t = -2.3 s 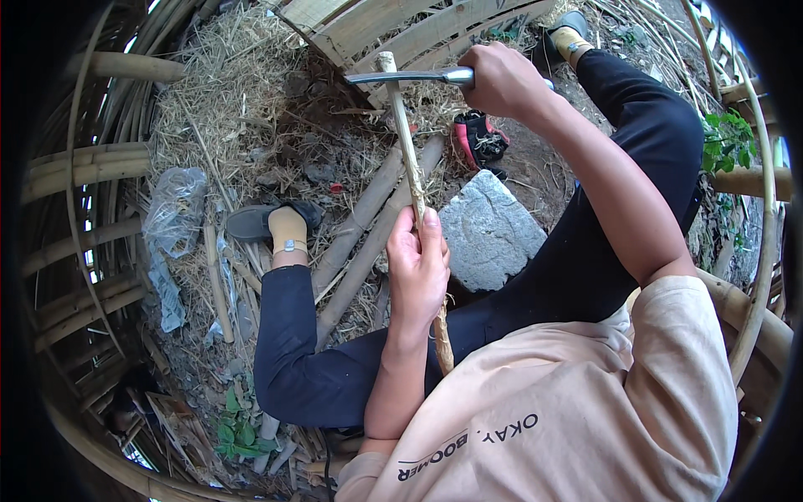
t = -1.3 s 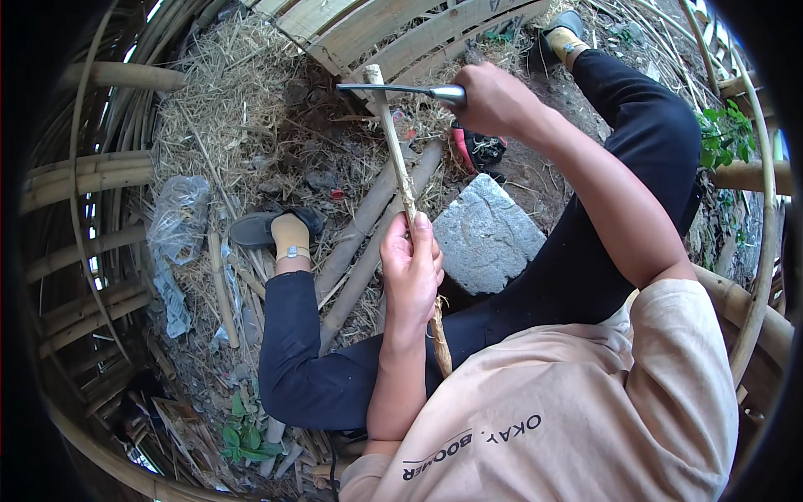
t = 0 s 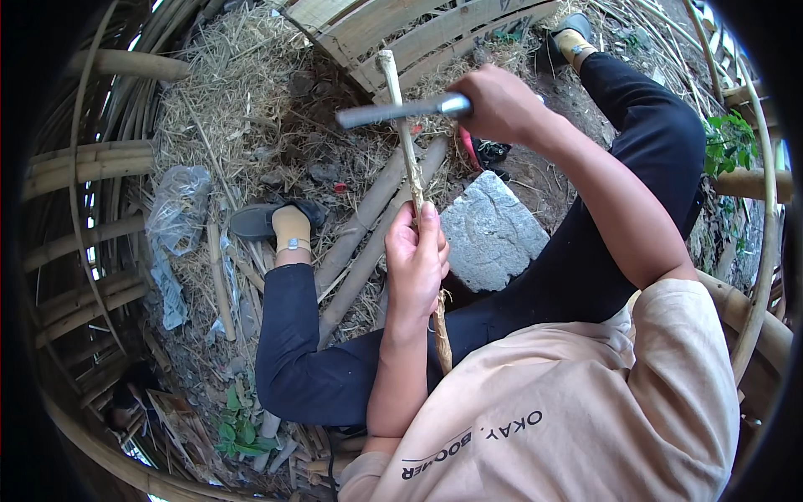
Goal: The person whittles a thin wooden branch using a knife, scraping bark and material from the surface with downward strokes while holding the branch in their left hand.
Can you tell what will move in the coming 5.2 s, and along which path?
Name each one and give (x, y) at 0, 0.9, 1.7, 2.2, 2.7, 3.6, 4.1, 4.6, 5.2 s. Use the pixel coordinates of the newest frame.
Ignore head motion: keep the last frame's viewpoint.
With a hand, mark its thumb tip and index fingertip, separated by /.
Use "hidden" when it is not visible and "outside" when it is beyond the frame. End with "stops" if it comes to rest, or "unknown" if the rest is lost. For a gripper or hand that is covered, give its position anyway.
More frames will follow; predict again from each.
thin wooden branch: (418, 205) (412, 210) (413, 200) (400, 209) (406, 207) (414, 202) (406, 208) (416, 202) (423, 211)
steel knife with metal handle: (444, 105) (435, 127) (444, 110) (434, 121) (443, 124) (465, 68) (438, 131) (464, 69) (458, 71)
left hand: (431, 202)/(437, 218) (426, 203)/(428, 220) (424, 202)/(431, 218) (410, 209)/(416, 229) (417, 206)/(426, 222) (422, 203)/(434, 219) (413, 207)/(428, 222) (422, 202)/(435, 221) (437, 205)/(443, 220)
right hand: (461, 114)/(460, 110) (454, 138)/(457, 135) (464, 120)/(465, 114) (457, 113)/(457, 109) (465, 125)/(464, 115) (484, 76)/(476, 67) (458, 129)/(455, 124) (473, 78)/(466, 68) (472, 85)/(469, 79)

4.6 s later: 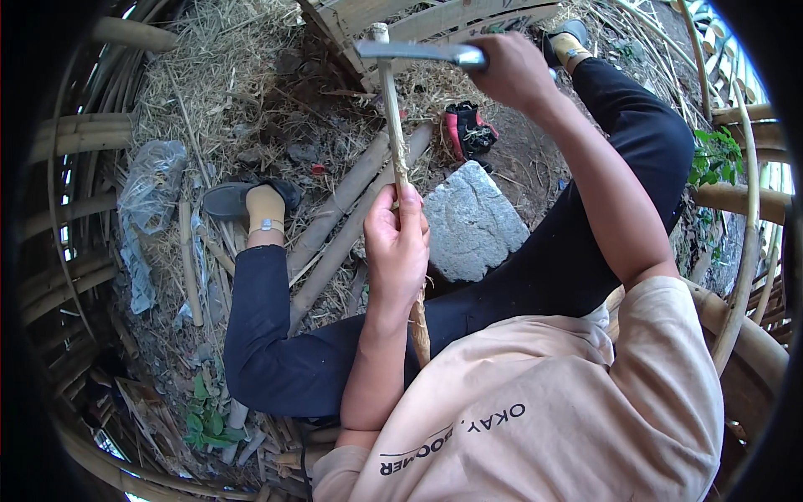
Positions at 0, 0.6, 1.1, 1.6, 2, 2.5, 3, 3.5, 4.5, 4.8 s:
thin wooden branch: (401, 183) (407, 194) (396, 196) (407, 189) (397, 198) (398, 190) (395, 197) (386, 195) (395, 186) (391, 193)
steel knife with metal handle: (460, 56) (452, 59) (425, 116) (452, 51) (427, 114) (439, 98) (424, 128) (471, 39) (497, 21) (434, 78)
left hand: (408, 183)/(420, 204) (423, 188)/(427, 204) (413, 183)/(414, 199) (427, 187)/(427, 198) (419, 192)/(414, 206) (419, 184)/(416, 194) (411, 189)/(409, 199) (405, 188)/(403, 201) (415, 191)/(411, 200) (412, 187)/(407, 195)
right hand: (469, 66)/(463, 56) (465, 73)/(462, 68) (445, 120)/(442, 111) (458, 63)/(454, 53) (447, 108)/(443, 103) (457, 101)/(458, 94) (450, 128)/(450, 119) (481, 50)/(478, 42) (483, 28)/(489, 22) (447, 82)/(443, 72)

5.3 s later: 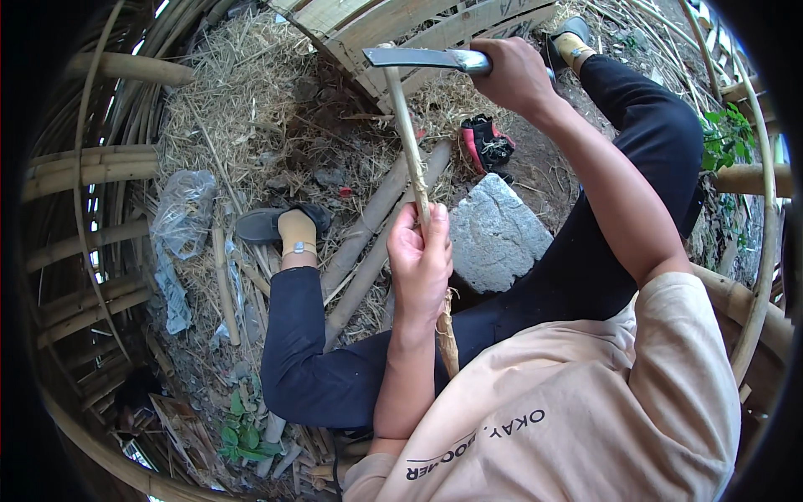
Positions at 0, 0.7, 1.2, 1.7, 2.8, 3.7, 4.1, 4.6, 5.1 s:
thin wooden branch: (423, 211) (414, 187) (423, 213) (405, 218) (398, 215) (409, 219) (414, 219) (397, 206) (411, 212)
steel knife with metal handle: (464, 61) (456, 72) (454, 87) (434, 140) (437, 150) (430, 149) (436, 118) (427, 141) (437, 111)
left hand: (441, 205)/(440, 214) (435, 210)/(435, 218) (441, 205)/(439, 215) (420, 198)/(419, 210) (410, 200)/(411, 210) (423, 202)/(423, 210) (431, 206)/(428, 219) (407, 205)/(405, 219) (420, 212)/(421, 218)
right hand: (476, 70)/(470, 59) (466, 85)/(456, 74) (472, 98)/(470, 92) (444, 153)/(460, 140) (448, 168)/(465, 152) (460, 153)/(460, 144) (463, 120)/(463, 115) (451, 142)/(447, 136) (459, 119)/(456, 117)

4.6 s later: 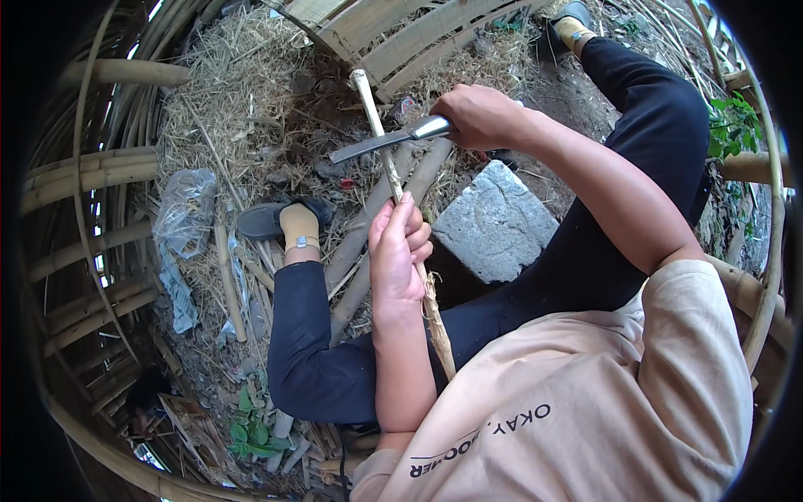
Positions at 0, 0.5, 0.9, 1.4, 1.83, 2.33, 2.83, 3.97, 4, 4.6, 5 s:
thin wooden branch: (398, 197) (412, 202) (400, 201) (396, 203) (392, 195) (385, 208) (381, 201) (408, 203) (405, 202) (404, 205) (400, 198)
steel knife with metal handle: (427, 129) (436, 99) (426, 105) (421, 123) (428, 127) (430, 98) (425, 163) (443, 73) (445, 79) (430, 112) (439, 123)
left hand: (408, 196)/(407, 210) (422, 202)/(422, 208) (404, 203)/(408, 212) (399, 202)/(418, 218) (393, 196)/(405, 212) (386, 217)/(405, 232) (379, 200)/(394, 213) (412, 213)/(428, 227) (409, 211)/(425, 224) (408, 210)/(421, 220) (403, 200)/(418, 210)
right hand: (451, 130)/(447, 124) (459, 106)/(456, 104) (433, 119)/(440, 116) (452, 115)/(449, 115) (441, 137)/(447, 126) (461, 102)/(453, 97) (460, 156)/(460, 149) (470, 80)/(464, 72) (471, 89)/(466, 82) (462, 109)/(462, 108) (455, 126)/(456, 117)

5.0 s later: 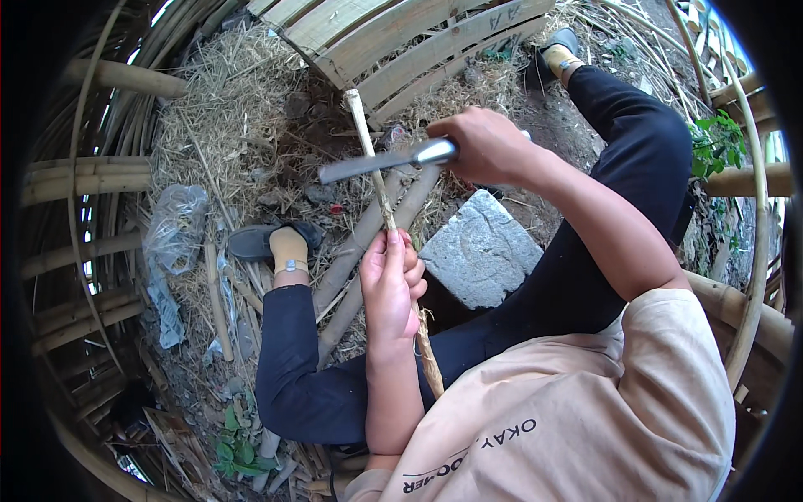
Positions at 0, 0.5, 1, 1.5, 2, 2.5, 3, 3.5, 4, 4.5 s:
thin wooden branch: (390, 227) (410, 234) (395, 228) (404, 235) (388, 231) (382, 235) (400, 242) (405, 240) (398, 244) (392, 244)
steel knife with metal handle: (429, 153) (435, 131) (423, 164) (438, 102) (436, 111) (419, 171) (418, 166) (422, 131) (412, 162) (419, 143)
left hand: (393, 229)/(407, 239) (413, 234)/(423, 248) (399, 231)/(411, 239) (417, 239)/(415, 243) (392, 236)/(403, 250) (387, 235)/(401, 244) (356, 249)/(415, 248) (362, 245)/(418, 247) (359, 247)/(408, 251) (371, 250)/(408, 254)
right hand: (445, 157)/(446, 147) (461, 141)/(458, 131) (449, 164)/(449, 158) (461, 111)/(461, 108) (454, 123)/(454, 118) (448, 171)/(444, 164) (447, 166)/(443, 158) (446, 133)/(448, 123) (438, 154)/(434, 151) (444, 149)/(437, 142)

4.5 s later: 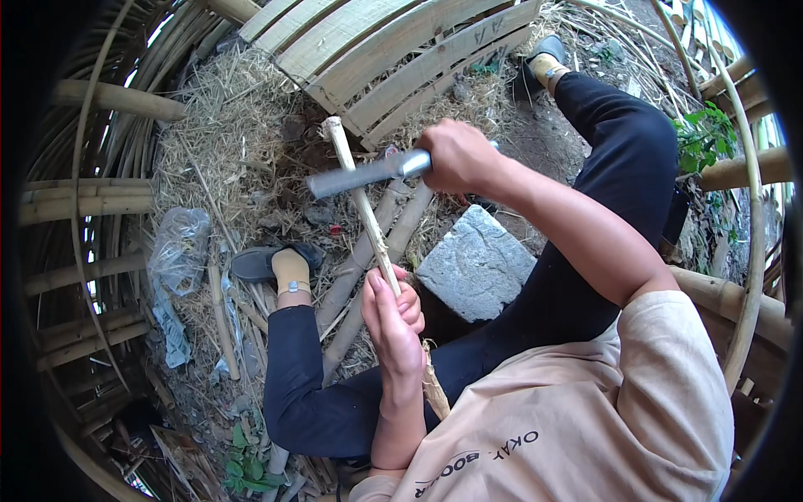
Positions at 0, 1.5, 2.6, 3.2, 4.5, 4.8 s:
thin wooden branch: (385, 265) (411, 250) (392, 250) (402, 247) (400, 245) (406, 247)
steel knife with metal handle: (409, 164) (429, 175) (427, 148) (431, 174) (440, 151) (438, 154)
left hand: (365, 271)/(401, 273) (404, 252)/(425, 261) (386, 252)/(406, 258) (401, 250)/(421, 259) stops
right hand: (433, 169)/(427, 162) (456, 153)/(454, 147) (455, 161)/(453, 156) (463, 168)/(461, 162) (463, 153)/(459, 149) (462, 154)/(461, 148)

